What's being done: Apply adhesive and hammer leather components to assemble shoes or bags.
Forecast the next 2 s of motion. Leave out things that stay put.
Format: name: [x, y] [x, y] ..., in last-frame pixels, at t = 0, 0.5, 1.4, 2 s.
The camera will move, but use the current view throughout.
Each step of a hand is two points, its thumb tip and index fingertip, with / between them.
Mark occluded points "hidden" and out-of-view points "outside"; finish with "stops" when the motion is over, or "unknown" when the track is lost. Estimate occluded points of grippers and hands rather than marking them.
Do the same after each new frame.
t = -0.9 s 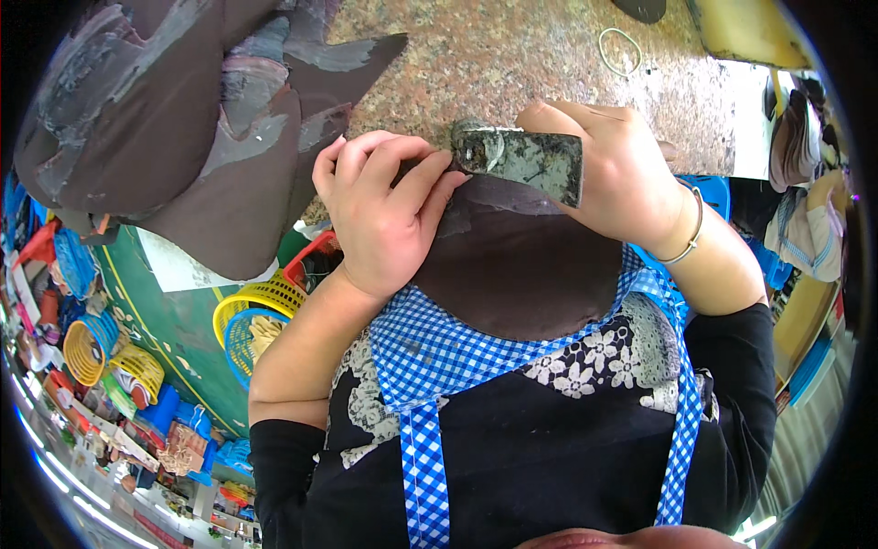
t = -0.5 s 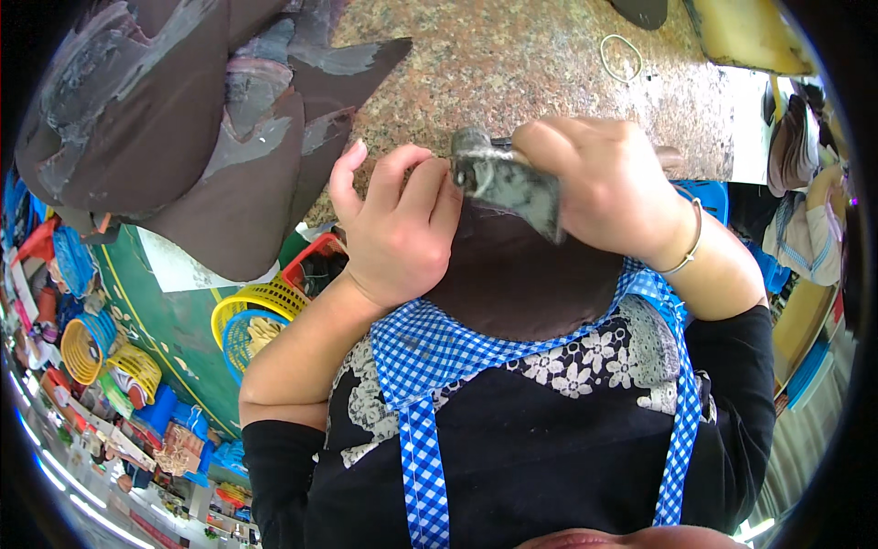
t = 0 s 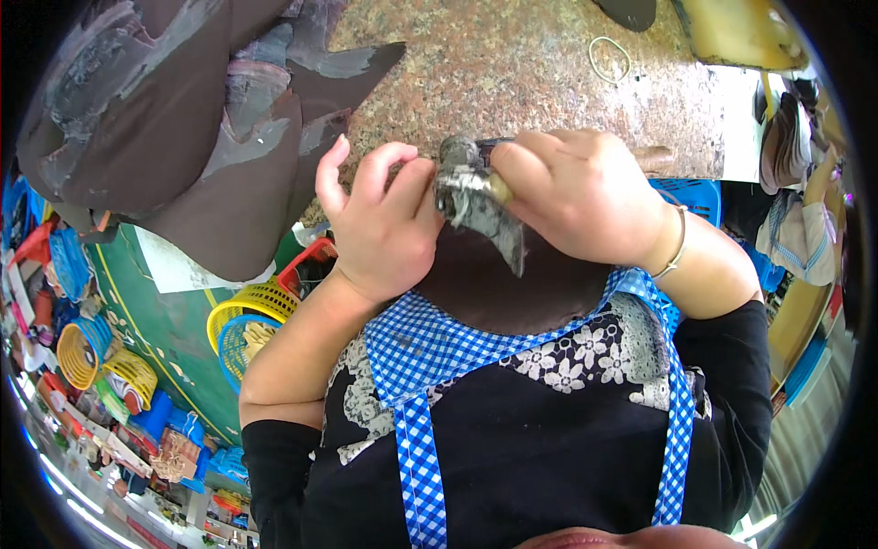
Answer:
metal hammer with wooden handle: [477, 196] [607, 99] [723, 105] outside
dark brown leather shoe upper: [505, 274] [509, 244] outside hidden
left hand: [434, 201]/[428, 188] [442, 177]/[426, 135] outside unknown
right hand: [498, 187]/[521, 165] [550, 129]/[559, 114] [698, 101]/[704, 96] [609, 7]/[631, 17]

